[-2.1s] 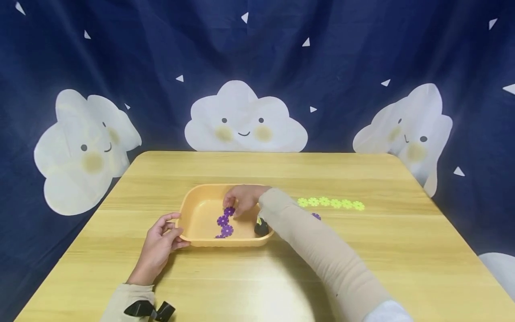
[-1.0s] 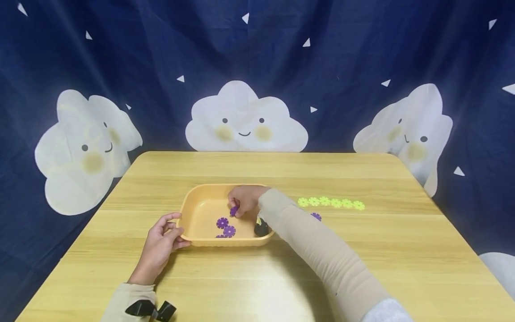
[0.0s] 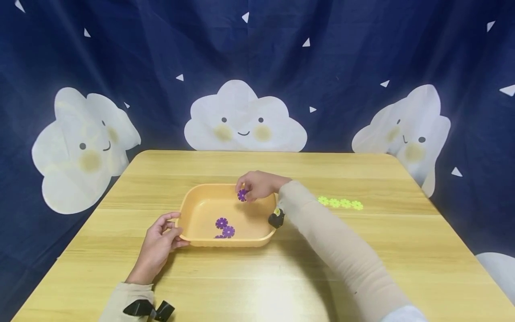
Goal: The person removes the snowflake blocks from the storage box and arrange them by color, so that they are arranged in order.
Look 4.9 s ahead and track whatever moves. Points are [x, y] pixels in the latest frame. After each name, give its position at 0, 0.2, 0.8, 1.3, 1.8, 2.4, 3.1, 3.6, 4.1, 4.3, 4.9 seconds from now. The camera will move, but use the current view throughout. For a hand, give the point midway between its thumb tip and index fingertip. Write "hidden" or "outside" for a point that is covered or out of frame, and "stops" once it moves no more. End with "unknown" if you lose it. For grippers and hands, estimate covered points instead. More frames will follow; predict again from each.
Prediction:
purple snowflake block: [242, 195] [249, 193] [265, 188] [278, 189] [292, 194] [312, 202] [324, 212] [325, 215] stops
right hand: [241, 197] [248, 194] [264, 190] [277, 191] [291, 197] [310, 205] [322, 215] [324, 217] [323, 218] [323, 218] [321, 212]

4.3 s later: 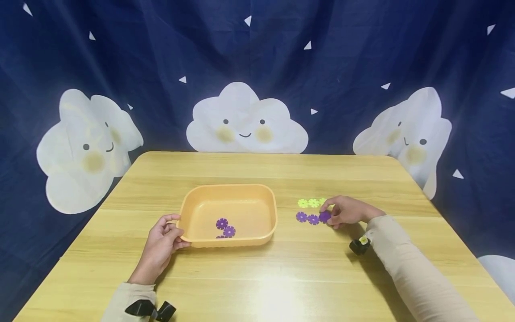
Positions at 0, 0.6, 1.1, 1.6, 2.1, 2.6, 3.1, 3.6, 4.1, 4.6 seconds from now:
right hand: [324, 219] [322, 213] [305, 204] [281, 199] [261, 197] [246, 195] [230, 202] [224, 203] [218, 210] [218, 217]

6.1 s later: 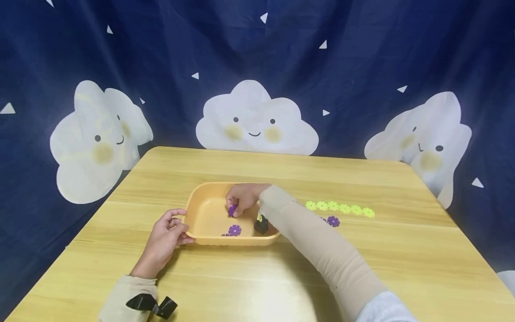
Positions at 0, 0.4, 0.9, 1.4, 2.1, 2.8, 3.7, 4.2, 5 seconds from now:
purple snowflake block: [233, 210] [233, 204] [250, 191] [282, 188] [314, 194] [337, 207] [345, 218] stops
right hand: [232, 214] [231, 205] [249, 193] [278, 191] [311, 196] [336, 209] [344, 221] [344, 222] [327, 209]

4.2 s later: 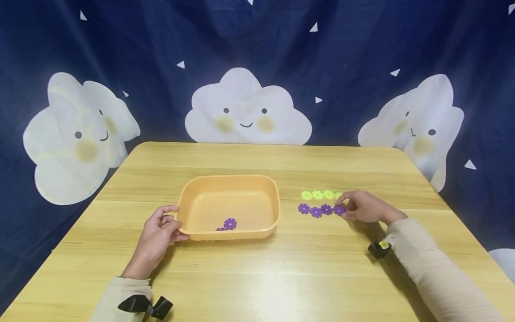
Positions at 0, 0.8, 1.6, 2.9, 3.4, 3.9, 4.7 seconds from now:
purple snowflake block: [230, 224] [230, 224] [230, 224] [230, 223] [228, 212] [228, 210] [225, 203]
right hand: [339, 212] [322, 200] [282, 184] [215, 199] [212, 201] [223, 204] [226, 210]

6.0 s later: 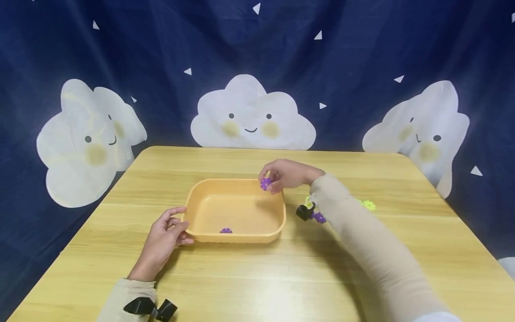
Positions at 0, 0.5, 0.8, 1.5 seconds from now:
purple snowflake block: [266, 184] [298, 186] [315, 192] [350, 207]
right hand: [264, 187] [296, 189] [312, 194] [347, 209]

